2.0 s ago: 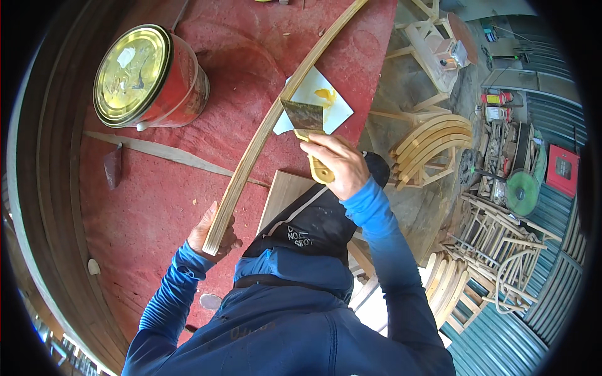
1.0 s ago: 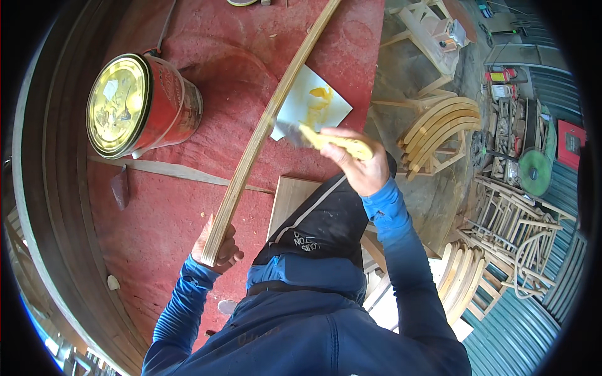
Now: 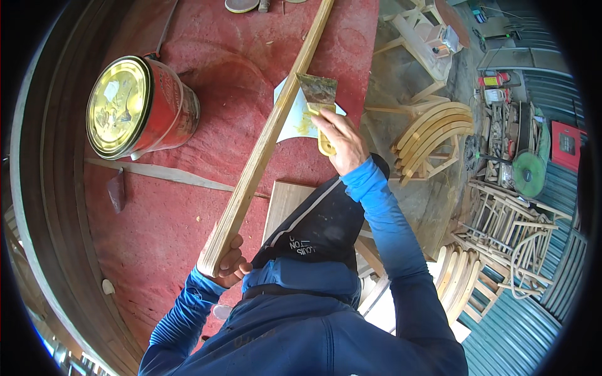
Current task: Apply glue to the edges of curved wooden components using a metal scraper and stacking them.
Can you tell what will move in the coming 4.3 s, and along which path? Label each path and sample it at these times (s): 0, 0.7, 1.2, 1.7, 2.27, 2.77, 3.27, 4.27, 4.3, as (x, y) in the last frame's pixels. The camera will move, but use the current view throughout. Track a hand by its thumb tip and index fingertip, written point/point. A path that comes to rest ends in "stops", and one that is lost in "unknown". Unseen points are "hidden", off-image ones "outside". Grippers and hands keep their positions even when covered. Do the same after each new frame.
metal scraper with yellow handle: (322, 110) (323, 103) (348, 100) (340, 101) (326, 104) (324, 106) (329, 104) (317, 108) (316, 108)
right hand: (331, 140)/(318, 117) (333, 133)/(318, 113) (365, 101)/(362, 95) (361, 94)/(356, 95) (333, 126)/(326, 110) (329, 137)/(318, 122) (332, 136)/(323, 120) (333, 145)/(329, 140) (333, 145)/(329, 141)

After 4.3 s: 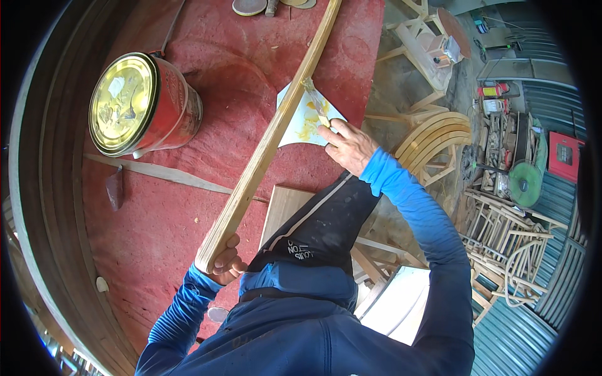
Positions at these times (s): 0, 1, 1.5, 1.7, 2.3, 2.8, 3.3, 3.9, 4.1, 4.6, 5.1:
curved laminated wooden strip: (273, 134) (274, 135) (274, 135) (274, 135) (274, 134) (275, 135) (275, 135) (269, 137) (271, 137) (269, 142) (264, 148)
metal scraper with yellow handle: (322, 115) (344, 103) (350, 102) (357, 98) (332, 109) (335, 107) (338, 105) (328, 137) (316, 123) (316, 143) (305, 202)
left hand: (217, 232)/(229, 241) (216, 230)/(230, 237) (217, 229)/(231, 238) (217, 231)/(231, 238) (218, 230)/(231, 237) (219, 230)/(232, 238) (220, 231)/(236, 236) (212, 216)/(231, 234) (214, 217)/(235, 233) (219, 215)/(239, 232) (217, 213)/(237, 225)
right hand: (337, 152)/(333, 147) (368, 97)/(365, 103) (374, 97)/(373, 101) (375, 99)/(378, 97) (333, 130)/(336, 116) (331, 132)/(334, 119) (337, 120)/(341, 109) (335, 155)/(335, 139) (316, 148)/(311, 132) (320, 167)/(313, 150) (326, 227)/(316, 216)

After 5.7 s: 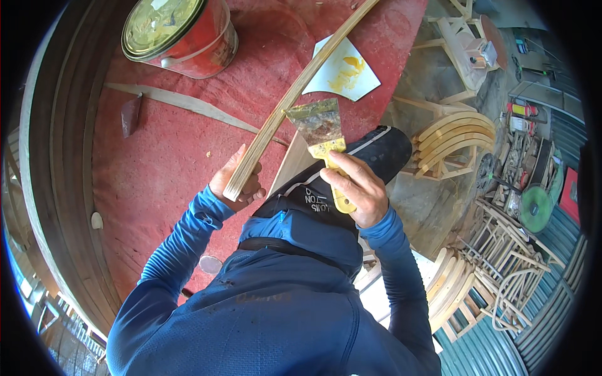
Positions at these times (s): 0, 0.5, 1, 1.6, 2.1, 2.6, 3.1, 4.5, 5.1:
curved laminated wooden strip: (295, 92) (296, 97) (301, 99) (305, 98) (304, 100) (304, 101) (305, 101) (299, 93) (301, 89)
metal scraper with yellow handle: (326, 149) (306, 149) (296, 167) (379, 146) (323, 159) (326, 160) (320, 168) (358, 92) (371, 83)
left hand: (236, 146)/(254, 165) (242, 146)/(263, 171) (248, 149)/(271, 161) (252, 147)/(271, 171) (252, 147)/(272, 173) (253, 148)/(273, 173) (253, 151)/(273, 171) (244, 150)/(260, 166) (244, 149)/(261, 164)
right hand: (338, 186)/(327, 171) (317, 199)/(318, 191) (320, 214)/(320, 197) (362, 173)/(388, 171) (330, 192)/(321, 171) (330, 198)/(323, 178) (331, 196)/(319, 179) (366, 97)/(364, 88) (374, 90)/(373, 81)

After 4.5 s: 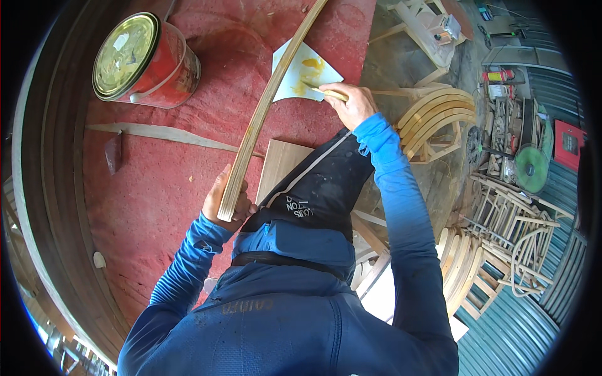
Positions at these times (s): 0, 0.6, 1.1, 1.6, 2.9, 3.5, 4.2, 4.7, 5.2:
curved laminated wooden strip: (264, 103) (265, 99) (266, 98) (267, 103) (266, 113) (269, 113) (268, 114) (269, 115) (269, 119)
metal scraper with yellow handle: (322, 91) (332, 79) (337, 80) (331, 114) (307, 173) (300, 163) (300, 180) (314, 161) (318, 150)
left hand: (222, 167)/(239, 181) (221, 167)/(240, 178) (222, 166)/(241, 181) (224, 165)/(241, 185) (230, 165)/(250, 186) (232, 165)/(252, 185) (244, 182)/(251, 182) (234, 168)/(253, 185) (235, 166)/(256, 186)
right hand: (330, 94)/(326, 86) (336, 85)/(334, 77) (342, 85)/(338, 78) (349, 122)/(346, 108) (323, 191)/(317, 180) (318, 186)/(308, 170) (319, 188)/(312, 175) (327, 175)/(324, 161) (327, 160)/(321, 147)

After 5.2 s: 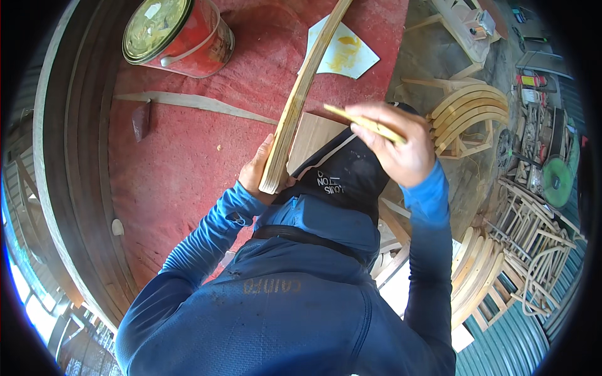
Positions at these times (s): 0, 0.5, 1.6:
metal scraper with yellow handle: (350, 117) (351, 117) (334, 145)
right hand: (359, 128)/(353, 114) (362, 129)/(358, 115) (349, 150)/(343, 136)

